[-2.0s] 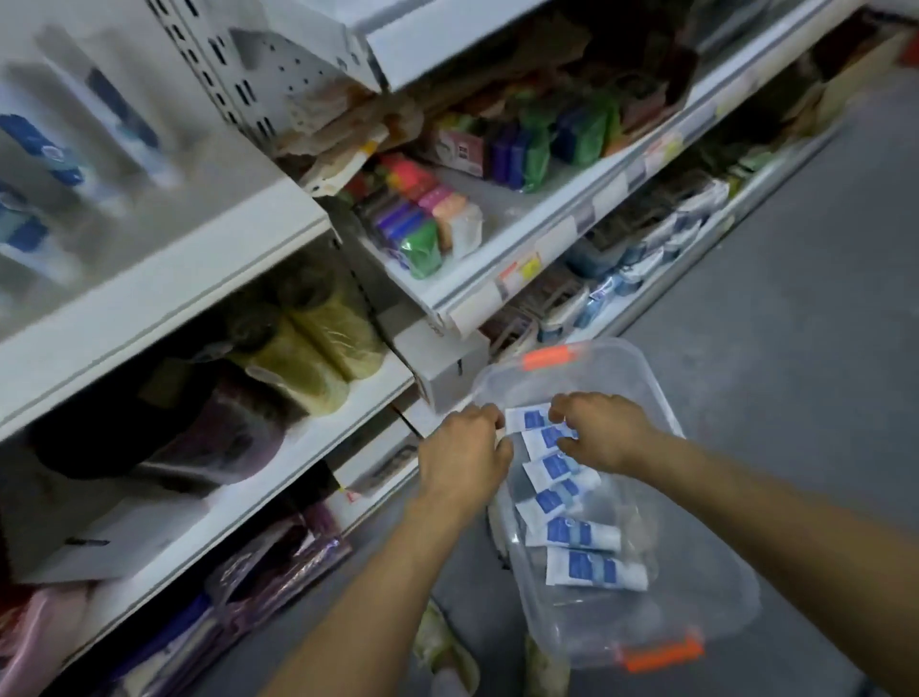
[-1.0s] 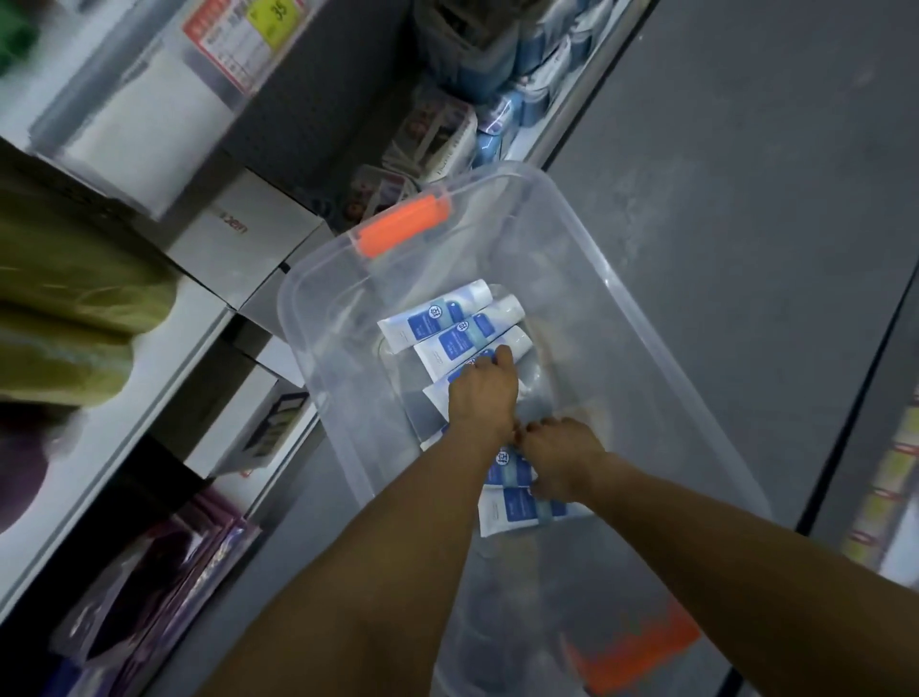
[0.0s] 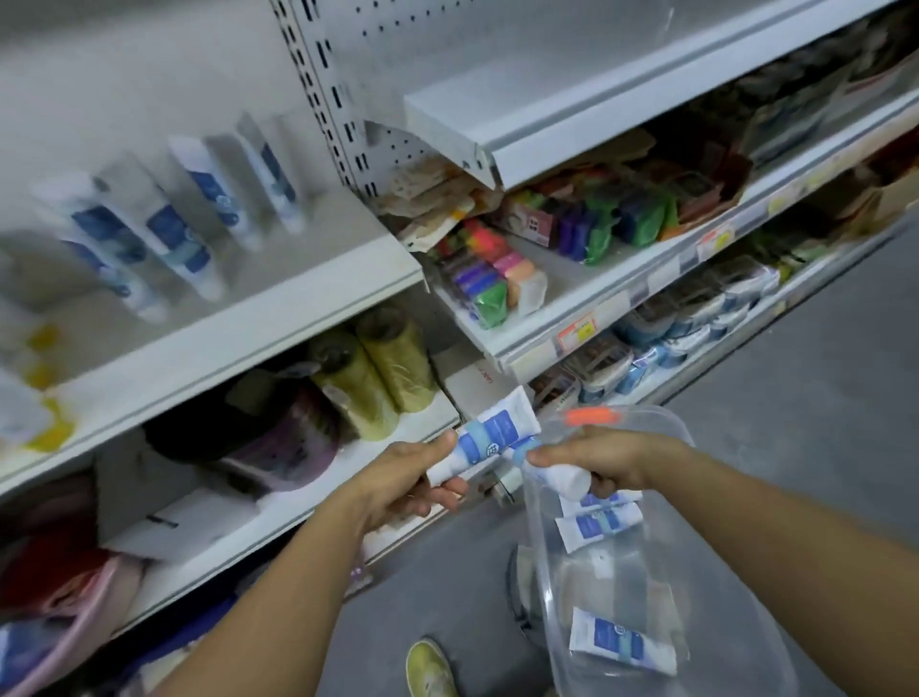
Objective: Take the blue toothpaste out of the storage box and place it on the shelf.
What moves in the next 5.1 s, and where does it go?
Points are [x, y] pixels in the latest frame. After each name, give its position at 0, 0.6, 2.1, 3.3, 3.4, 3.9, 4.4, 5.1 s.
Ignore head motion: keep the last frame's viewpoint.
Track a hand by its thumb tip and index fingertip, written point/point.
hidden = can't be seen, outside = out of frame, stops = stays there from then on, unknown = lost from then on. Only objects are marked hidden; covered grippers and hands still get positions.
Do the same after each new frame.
blue and white toothpaste tube: [598, 522] [598, 522] [598, 522] [598, 522] [598, 522] [598, 522] [598, 522] [628, 539]
blue and white toothpaste tube: [485, 435] [248, 298] [215, 234] [288, 201] stops
blue and white toothpaste tube: [549, 469] [333, 230] [238, 214] stops
blue and white toothpaste tube: [622, 642] [622, 642] [622, 642] [622, 642] [622, 642] [622, 642] [616, 638] [587, 602]
left hand: [459, 429]/[468, 467] [232, 328]/[249, 315] [213, 268]/[201, 252] [304, 334]/[307, 322] [363, 369]/[364, 356] [601, 551]/[598, 551] [639, 663]/[644, 639] [615, 608]/[622, 575]
right hand: [526, 460]/[556, 475] [306, 275]/[322, 256] [200, 291]/[212, 251] [373, 307]/[371, 287] [425, 341]/[420, 320] [649, 535]/[638, 513] [637, 537]/[619, 511] [635, 566]/[650, 538]

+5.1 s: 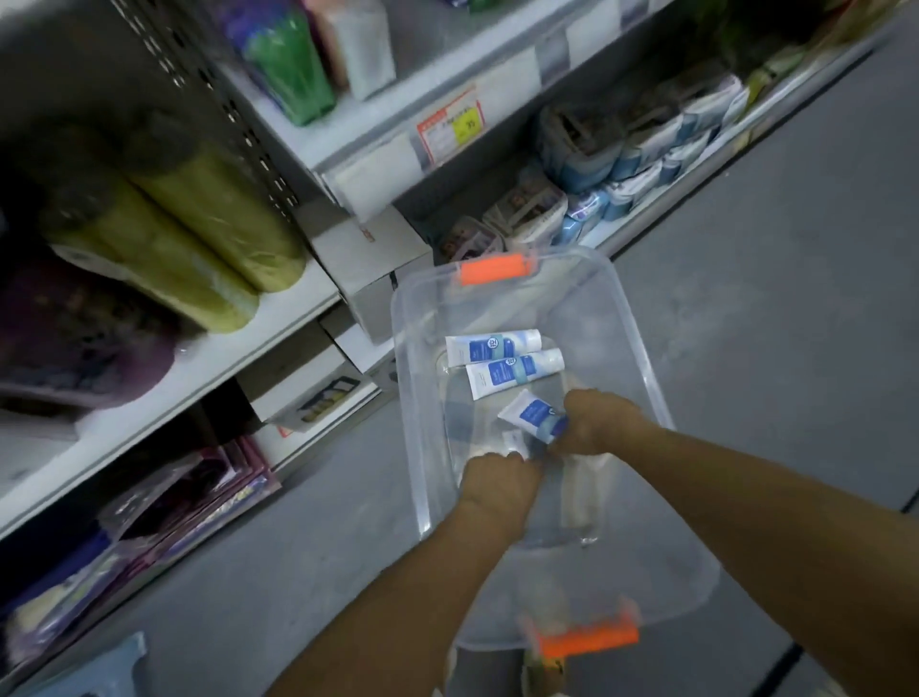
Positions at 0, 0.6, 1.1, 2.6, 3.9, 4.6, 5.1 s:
blue and white toothpaste tube: [538, 417] [449, 301] outside outside stops
blue and white toothpaste tube: [474, 495] [390, 446] outside outside outside stops
left hand: [516, 500]/[527, 460] [316, 426]/[314, 476] outside outside outside [488, 386]/[492, 383] [517, 384]/[520, 386]
right hand: [544, 448]/[566, 413] [440, 311]/[477, 322] outside outside outside [551, 354]/[541, 329] [510, 364]/[511, 334]

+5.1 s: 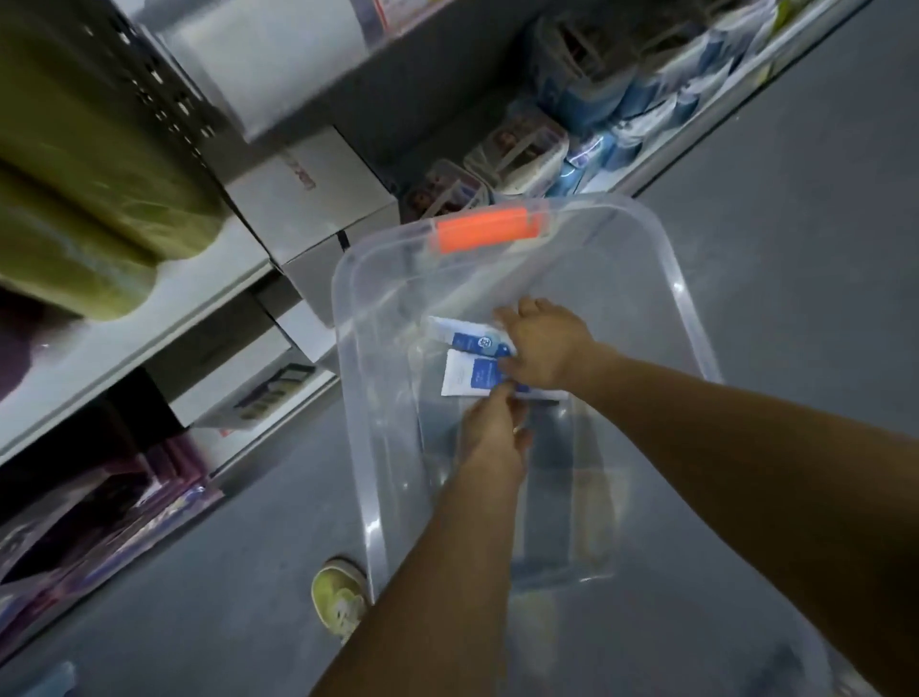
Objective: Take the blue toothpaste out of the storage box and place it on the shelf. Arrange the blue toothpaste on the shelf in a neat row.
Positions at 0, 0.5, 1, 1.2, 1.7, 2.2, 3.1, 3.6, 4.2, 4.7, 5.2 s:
blue and white toothpaste tube: [481, 342] [520, 394] [386, 416] outside hidden hidden hidden hidden hidden hidden hidden
blue and white toothpaste tube: [488, 375] [491, 434] [281, 439] hidden hidden hidden hidden hidden hidden hidden hidden
left hand: [514, 383]/[517, 385] [496, 400]/[509, 407] [323, 420]/[306, 374] unknown
right hand: [504, 356]/[504, 315] [530, 405]/[536, 418] [382, 492]/[336, 415] unknown

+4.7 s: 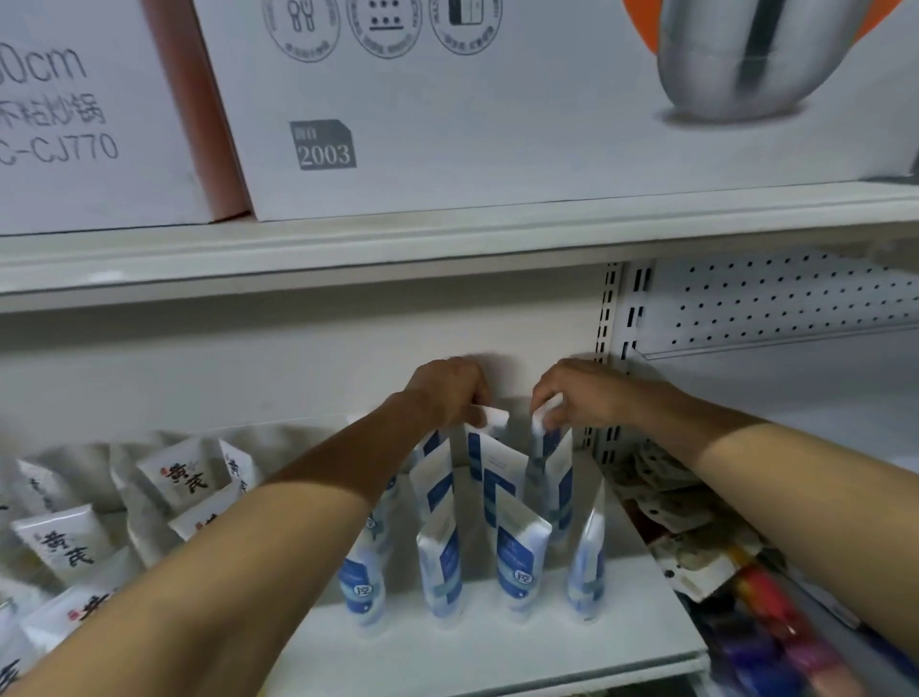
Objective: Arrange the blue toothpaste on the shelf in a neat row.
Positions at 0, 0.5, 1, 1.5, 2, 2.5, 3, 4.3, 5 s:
blue and white toothpaste tube: [501, 484] [501, 484] [501, 484] [501, 484] [509, 479] [509, 481] [511, 478] [510, 477] [514, 471]
left hand: [484, 418]/[486, 409] [489, 410]/[489, 406] [492, 413]/[489, 404] [505, 462]/[518, 441] [511, 443]/[513, 439] [508, 447]/[510, 442] [507, 448]/[511, 445] [507, 461]/[507, 435] [528, 463]/[522, 447]
right hand: [544, 423]/[534, 417] [534, 415]/[532, 414] [537, 413]/[528, 406] [564, 472]/[529, 461] [550, 462]/[555, 460] [551, 462]/[557, 462] [549, 460]/[551, 460] [544, 467]/[544, 461] [577, 426]/[547, 416]

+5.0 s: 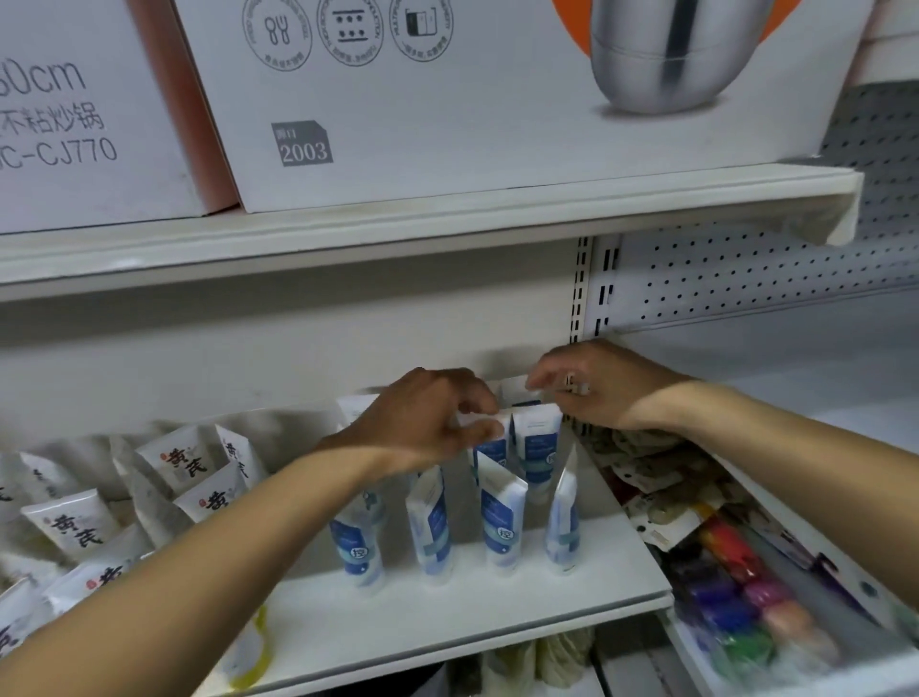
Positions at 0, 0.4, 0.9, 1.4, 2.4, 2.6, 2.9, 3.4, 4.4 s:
blue and white toothpaste tube: [356, 408] [356, 408] [356, 408] [356, 408] [356, 408] [356, 408] [356, 408] [356, 408] [376, 423]
left hand: [503, 429]/[498, 416] [514, 489]/[526, 465] [513, 468]/[511, 460] [515, 473]/[511, 458] [509, 475]/[509, 463] [509, 475]/[509, 463] [508, 475]/[508, 464] [392, 366]/[401, 367] [373, 411]/[373, 408]
right hand: [549, 395]/[521, 388] [567, 499]/[541, 467] [548, 479]/[528, 438] [552, 479]/[532, 441] [547, 481]/[529, 443] [549, 481]/[529, 441] [548, 483]/[527, 438] [476, 365]/[479, 372] [429, 412]/[448, 394]

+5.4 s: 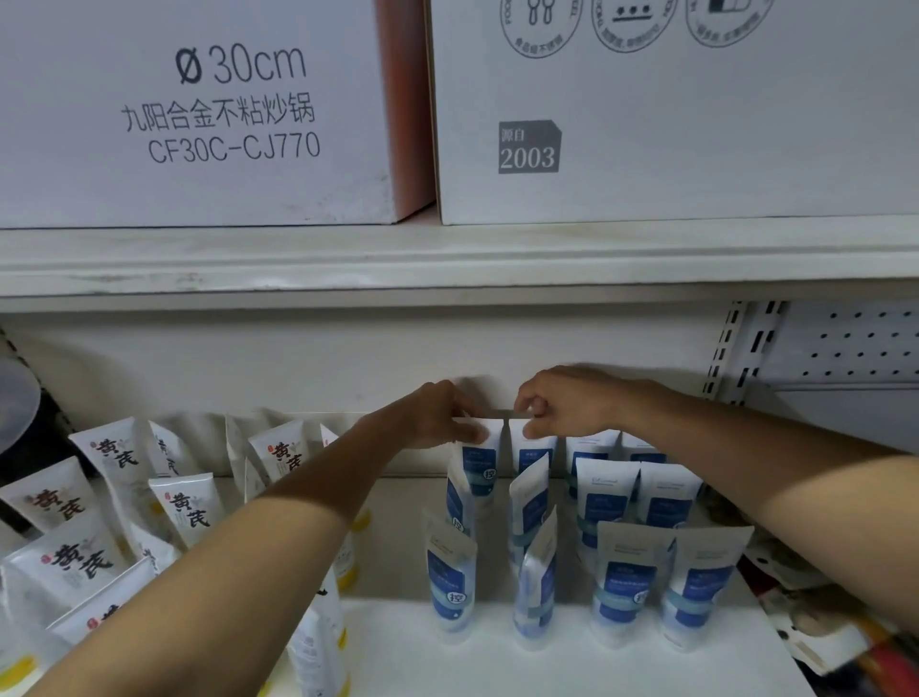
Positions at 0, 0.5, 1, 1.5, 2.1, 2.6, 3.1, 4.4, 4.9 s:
blue and white toothpaste tube: [449, 578] [449, 578] [449, 578] [449, 578] [449, 578] [449, 578] [467, 580] [465, 572] [480, 563]
blue and white toothpaste tube: [458, 500] [460, 498] [479, 509] [477, 505] [478, 501] [471, 504] stops
left hand: [481, 434]/[483, 424] [460, 479]/[482, 463] [482, 474]/[481, 466] [479, 475]/[482, 462] [481, 472]/[489, 454] [443, 498]/[472, 490] [467, 536]/[478, 521] [497, 665]/[450, 586] [499, 629]/[461, 594]
right hand: [523, 430]/[519, 414] [525, 492]/[527, 486] [531, 485]/[556, 479] [529, 486]/[559, 474] [524, 480]/[538, 473] [558, 532]/[511, 505] [537, 565]/[548, 545] [530, 661]/[571, 630] [535, 633]/[564, 632]

